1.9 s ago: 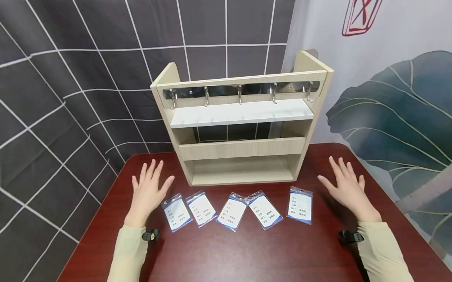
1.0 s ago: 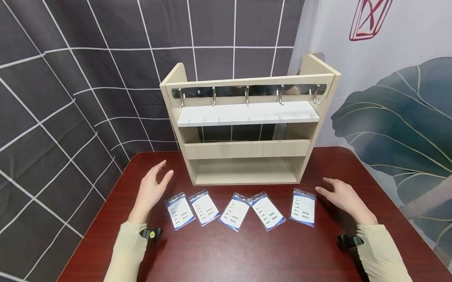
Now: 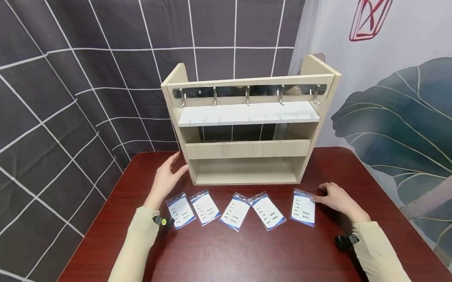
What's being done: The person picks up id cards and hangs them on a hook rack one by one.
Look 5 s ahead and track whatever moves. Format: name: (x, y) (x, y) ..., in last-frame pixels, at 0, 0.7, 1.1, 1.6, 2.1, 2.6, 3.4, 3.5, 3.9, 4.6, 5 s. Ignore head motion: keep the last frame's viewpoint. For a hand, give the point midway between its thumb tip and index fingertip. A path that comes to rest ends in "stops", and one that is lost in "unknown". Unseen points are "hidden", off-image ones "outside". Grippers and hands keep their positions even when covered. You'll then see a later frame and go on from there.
blue and white ID card in clear sleeve: (303, 208) (303, 208) (303, 208) (303, 208) (303, 207) (304, 209) (303, 208) (304, 208) (302, 205) (298, 190) (296, 185)
right hand: (321, 195) (320, 195) (319, 197) (319, 197) (318, 199) (318, 200) (318, 200) (318, 200) (315, 197) (311, 181) (311, 176)

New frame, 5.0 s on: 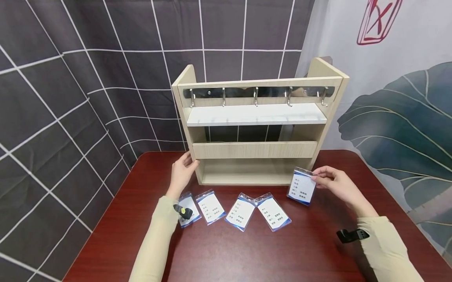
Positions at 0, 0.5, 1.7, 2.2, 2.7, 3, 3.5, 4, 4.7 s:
blue and white ID card in clear sleeve: (302, 186) (303, 180) (291, 165) (267, 156) (243, 146) (234, 141) (223, 136) (211, 134) (199, 133)
right hand: (317, 177) (318, 170) (307, 153) (283, 144) (257, 131) (247, 125) (235, 119) (222, 119) (208, 115)

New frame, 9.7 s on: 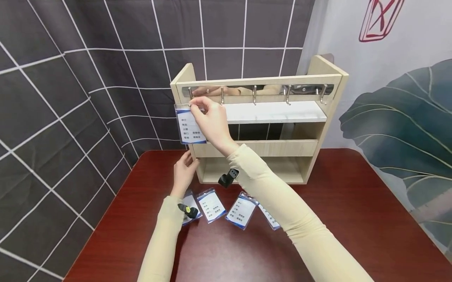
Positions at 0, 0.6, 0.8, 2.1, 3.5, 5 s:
right hand: (194, 102) (192, 102) (192, 102) (196, 103) (209, 114) (258, 134)

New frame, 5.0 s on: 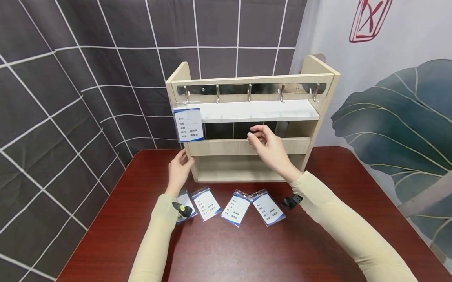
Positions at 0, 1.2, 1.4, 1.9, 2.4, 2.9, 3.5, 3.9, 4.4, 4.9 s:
right hand: (252, 133) (274, 177) (274, 184) (269, 191) (265, 196) (268, 198) (272, 199) (272, 199) (272, 200) (271, 190)

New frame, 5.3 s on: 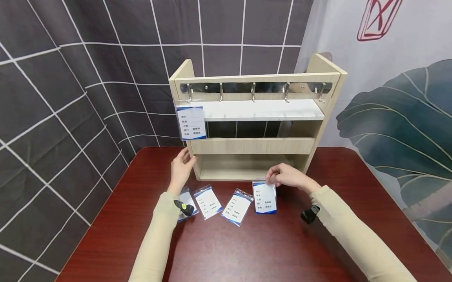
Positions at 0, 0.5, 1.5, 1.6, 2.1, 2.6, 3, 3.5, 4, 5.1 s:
blue and white ID card in clear sleeve: (265, 197) (260, 179) (248, 144) (247, 143) (235, 130) (225, 124) (219, 123) stops
right hand: (272, 183) (268, 166) (260, 129) (258, 127) (246, 113) (233, 108) (228, 103) stops

